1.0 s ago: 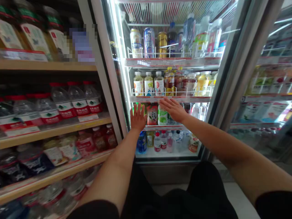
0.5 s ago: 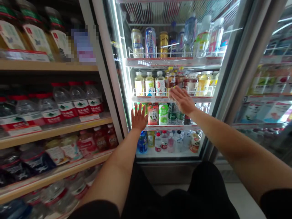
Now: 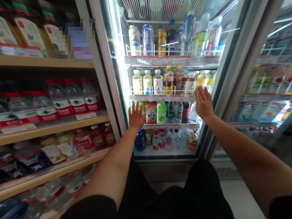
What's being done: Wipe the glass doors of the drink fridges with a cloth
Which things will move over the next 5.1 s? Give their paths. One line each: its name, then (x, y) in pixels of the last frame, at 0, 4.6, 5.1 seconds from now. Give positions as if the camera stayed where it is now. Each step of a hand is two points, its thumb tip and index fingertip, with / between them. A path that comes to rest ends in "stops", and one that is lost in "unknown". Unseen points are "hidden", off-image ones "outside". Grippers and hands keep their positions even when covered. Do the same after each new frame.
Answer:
beige and brown cloth: (197, 93) (159, 106) (185, 102)
left hand: (144, 113)/(142, 104) (152, 92)/(161, 96) unknown
right hand: (197, 100)/(195, 89) (167, 110)/(161, 101) (181, 98)/(175, 89)

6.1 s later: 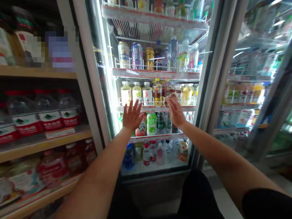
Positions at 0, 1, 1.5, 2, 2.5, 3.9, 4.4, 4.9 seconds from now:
beige and brown cloth: (170, 100) (166, 98) (156, 116) (155, 112) (146, 112) (145, 118) (145, 123) (148, 110)
left hand: (144, 114)/(142, 104) (143, 114)/(142, 103) (156, 122)/(156, 112) (158, 121)/(162, 112) (147, 121)/(151, 113) (143, 125)/(148, 118) (141, 132)/(147, 127) (146, 121)/(152, 114)
right hand: (170, 109)/(165, 100) (165, 110)/(159, 101) (165, 111)/(169, 97) (166, 120)/(170, 106) (166, 125)/(171, 105) stops

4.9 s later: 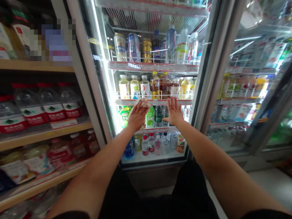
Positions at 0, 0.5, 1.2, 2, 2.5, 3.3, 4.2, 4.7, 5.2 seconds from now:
beige and brown cloth: (144, 103) (141, 99) (154, 111) (119, 105) (115, 108) (144, 119) (155, 112) (160, 116) (162, 109)
left hand: (142, 114)/(148, 107) (142, 111)/(146, 103) (148, 119)/(156, 114) (125, 118)/(126, 107) (123, 121)/(123, 109) (143, 127)/(148, 120) (154, 121)/(159, 114) (158, 125)/(164, 119) (158, 119)/(164, 112)
right hand: (162, 119)/(168, 98) (166, 120)/(167, 98) (166, 120)/(167, 99) (166, 121)/(167, 98) (166, 120)/(168, 98) (166, 121)/(167, 99) (174, 119)/(176, 104) (173, 118)/(177, 103) (175, 110)/(181, 97)

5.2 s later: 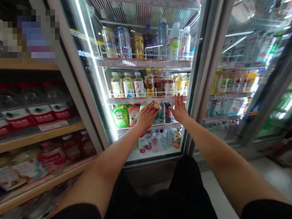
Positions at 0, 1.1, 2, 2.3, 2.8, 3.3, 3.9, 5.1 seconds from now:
beige and brown cloth: (156, 106) (140, 115) (104, 102) (124, 123) (128, 110) (134, 107) (135, 102) (183, 92)
left hand: (153, 116)/(159, 109) (136, 124)/(143, 120) (114, 117)/(112, 105) (123, 131)/(129, 124) (130, 113)/(123, 101) (119, 108)/(115, 98) (120, 108)/(113, 98) (119, 108)/(113, 97)
right hand: (170, 107)/(175, 94) (167, 111)/(175, 96) (167, 111)/(176, 96) (162, 115)/(161, 104) (130, 119)/(125, 109) (135, 111)/(129, 108) (137, 101)/(129, 99) (184, 96)/(181, 92)

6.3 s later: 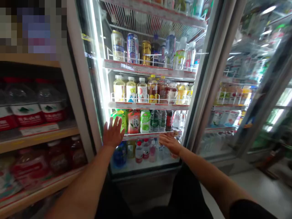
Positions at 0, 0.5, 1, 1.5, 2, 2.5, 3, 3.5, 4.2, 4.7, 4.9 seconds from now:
beige and brown cloth: (165, 139) (153, 139) (150, 140) (142, 98) (137, 89) (133, 92) (130, 106) (155, 103) (176, 103) (186, 98) (185, 107)
left hand: (124, 129)/(121, 118) (124, 129)/(121, 118) (124, 129)/(121, 118) (123, 128)/(120, 118) (124, 128)/(120, 118) (124, 129)/(120, 118) (123, 128)/(120, 118) (123, 128)/(119, 118) (122, 128)/(119, 117) (124, 117)/(121, 106) (125, 115)/(121, 103)
right hand: (163, 141)/(157, 140) (149, 143)/(142, 142) (145, 145)/(138, 146) (143, 100)/(134, 92) (135, 94)/(126, 84) (135, 101)/(123, 92) (134, 107)/(120, 104) (156, 107)/(146, 103) (178, 106)/(173, 100) (184, 103)/(181, 97) (187, 110)/(184, 102)

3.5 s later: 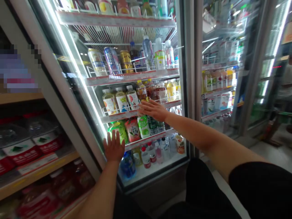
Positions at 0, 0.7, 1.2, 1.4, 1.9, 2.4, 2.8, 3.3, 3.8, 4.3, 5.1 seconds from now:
beige and brown cloth: (146, 106) (167, 102) (176, 94) (177, 103) (170, 91) (143, 97) (129, 99) (116, 89) (111, 88) (132, 92) (157, 103)
left hand: (123, 139)/(116, 130) (122, 139)/(116, 129) (121, 128)/(114, 118) (121, 126)/(114, 116) (121, 126)/(115, 116) (121, 126)/(116, 117) (121, 126)/(117, 117) (122, 126)/(118, 117) (121, 127)/(117, 117) stops
right hand: (149, 110)/(138, 109) (170, 104)/(163, 100) (175, 100)/(171, 94) (179, 105)/(174, 98) (170, 98)/(166, 89) (147, 97)/(139, 92) (133, 97)/(123, 95) (122, 92)/(109, 88) (118, 89)/(105, 84) (138, 92)/(126, 89) (161, 108)/(152, 105)

